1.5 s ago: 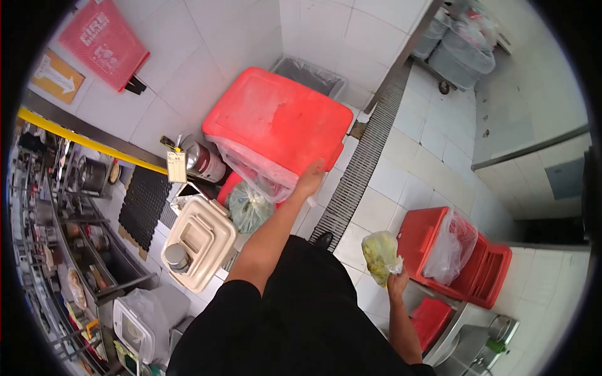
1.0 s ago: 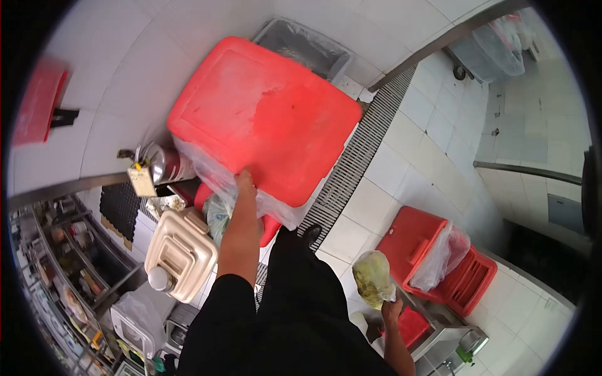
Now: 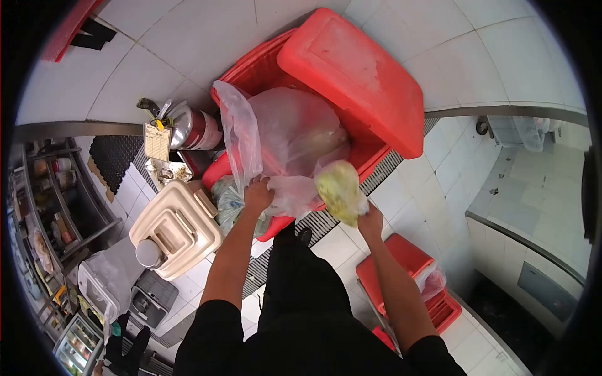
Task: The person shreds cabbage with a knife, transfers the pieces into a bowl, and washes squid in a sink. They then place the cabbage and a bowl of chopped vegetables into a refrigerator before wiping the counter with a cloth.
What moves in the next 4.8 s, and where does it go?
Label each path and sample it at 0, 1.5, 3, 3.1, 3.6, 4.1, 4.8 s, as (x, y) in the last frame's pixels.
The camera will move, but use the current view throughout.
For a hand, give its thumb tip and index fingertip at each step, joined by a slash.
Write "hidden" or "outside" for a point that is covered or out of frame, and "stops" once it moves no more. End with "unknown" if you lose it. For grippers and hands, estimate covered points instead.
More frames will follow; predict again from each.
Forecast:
small plastic bag of cabbage: (340, 192) (328, 140) hidden hidden hidden hidden hidden
large translucent bin liner: (282, 146) (298, 110) hidden hidden hidden hidden hidden
pile of squid pieces: hidden hidden (375, 371) (375, 371) (375, 371) (370, 367) (366, 356)
left hand: (271, 191)/(267, 179) (308, 220)/(303, 214) outside outside outside (362, 366)/(367, 366) (365, 352)/(366, 349)
right hand: (362, 209)/(362, 198) (327, 151)/(323, 150) outside outside outside outside (363, 358)/(361, 357)

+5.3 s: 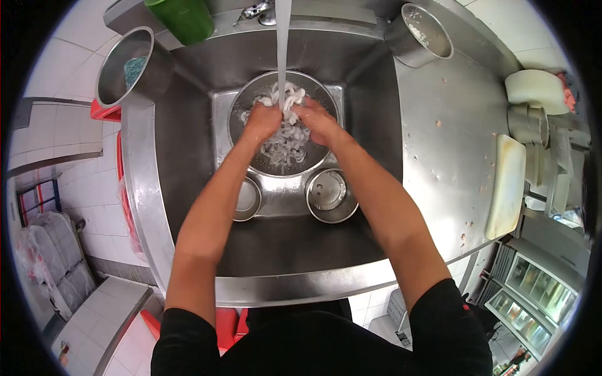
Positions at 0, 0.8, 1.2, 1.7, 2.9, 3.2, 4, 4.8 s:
pile of squid pieces: (284, 127) (284, 128) (280, 126) (279, 108) (286, 122) (286, 129) (290, 128) (282, 119)
left hand: (281, 102)/(281, 104) (279, 118)/(271, 116) (268, 117)/(269, 111) (262, 105)/(270, 99) (302, 99)/(299, 90) (280, 124)/(278, 102) (283, 133)/(281, 132) (270, 102)/(261, 96)
right hand: (288, 105)/(285, 98) (281, 133)/(299, 114) (276, 120)/(281, 115) (276, 97)/(275, 87) (294, 110)/(292, 104) (298, 116)/(301, 110) (288, 118)/(291, 119) (289, 110)/(286, 88)

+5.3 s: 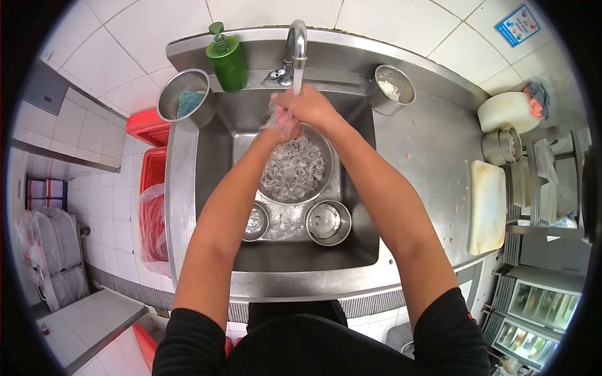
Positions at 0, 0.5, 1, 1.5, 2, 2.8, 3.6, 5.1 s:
pile of squid pieces: (292, 168) (292, 168) (292, 168) (290, 168) (295, 161) (302, 159) stops
chrome faucet handle: (271, 76) (271, 76) (270, 72) (178, 89) (178, 89) (178, 89) (178, 89) hidden
left hand: (302, 127)/(300, 116) (292, 118)/(294, 113) (264, 95)/(264, 86) (256, 178)/(255, 173) (241, 174)/(246, 166) (187, 161)/(191, 163) (363, 240)/(368, 215) (218, 235)/(211, 231)
right hand: (275, 97)/(282, 110) (280, 95)/(280, 98) (326, 177)/(336, 177) (328, 185)/(327, 187) (358, 198)/(354, 189) (298, 261)/(294, 265) (310, 345)/(307, 343) (276, 373)/(273, 373)

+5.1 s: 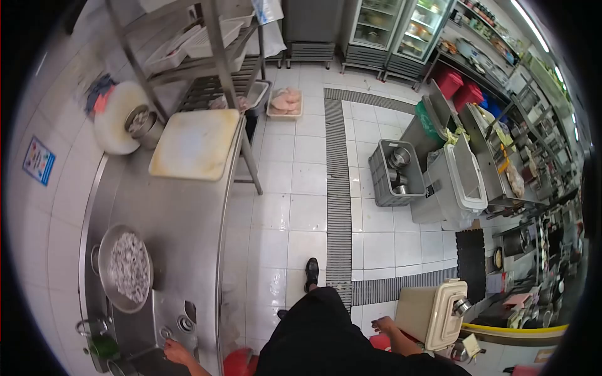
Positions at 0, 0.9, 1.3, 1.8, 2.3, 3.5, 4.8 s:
glass refrigerator door: (376, 21) (376, 21) (376, 21) (376, 21) (376, 21) (376, 21) outside
left hand: (167, 337)/(170, 342) (267, 279)/(269, 284) (275, 131)/(275, 136) (292, 120)/(288, 124) (317, 95)/(315, 98) (392, 21)/(390, 23) outside
right hand: (371, 321)/(373, 324) (360, 208)/(361, 208) (382, 173)/(381, 177) (371, 167)/(370, 171) (379, 83)/(379, 87) (429, 68)/(428, 69) (424, 51)/(424, 53)

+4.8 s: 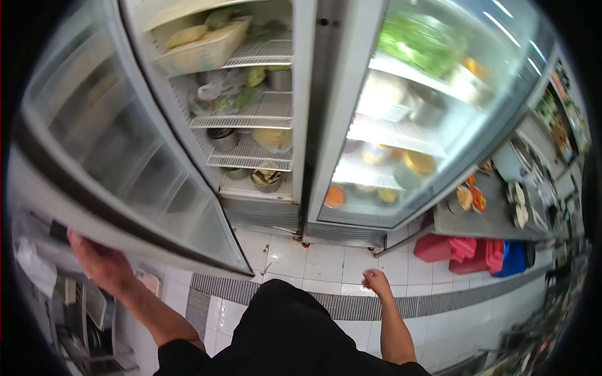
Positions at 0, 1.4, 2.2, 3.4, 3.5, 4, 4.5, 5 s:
glass refrigerator door: (127, 155) (142, 202) stops
steel bowl of diced green vegetables: (279, 77) (273, 79) (247, 78) (262, 32) (262, 32) hidden hidden hidden
left hand: (79, 236)/(83, 217) (249, 77)/(250, 72) (255, 78)/(257, 74) (226, 229)/(224, 228) (222, 258)/(219, 259) (271, 324)/(271, 326) outside outside
right hand: (363, 274)/(362, 277) (272, 85)/(279, 82) (250, 100)/(266, 81) (252, 109)/(256, 103) (254, 154)/(255, 149) (276, 254)/(271, 251) (286, 347)/(281, 345) outside

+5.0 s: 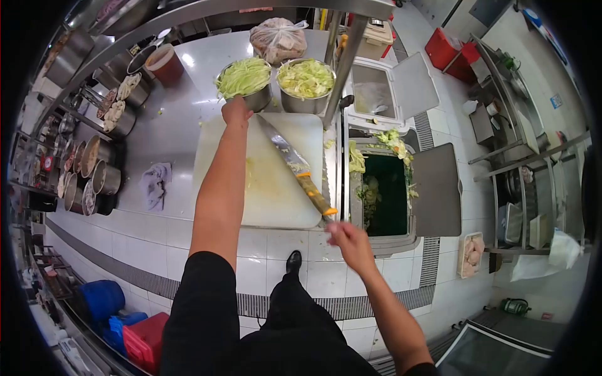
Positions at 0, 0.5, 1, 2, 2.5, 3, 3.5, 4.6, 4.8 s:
steel bowl of thin green vegetable strips: (245, 82) (222, 68) (205, 162) (219, 199) (219, 199) (232, 197) (280, 266) outside outside
steel bowl of chopped cabbage: (306, 84) (305, 82) (269, 81) (210, 160) (203, 163) (222, 150) (265, 234) outside outside
left hand: (239, 98)/(243, 102) (211, 95)/(212, 98) (201, 194)/(204, 197) (215, 160)/(208, 131) (147, 176)/(141, 163) (209, 193)/(212, 193) (238, 250)/(245, 236) outside outside
right hand: (334, 228)/(330, 229) (307, 95)/(307, 101) (295, 89)/(293, 95) (199, 139)/(212, 115) (253, 131)/(259, 119) (350, 278)/(344, 276) (314, 277)/(330, 244) outside outside

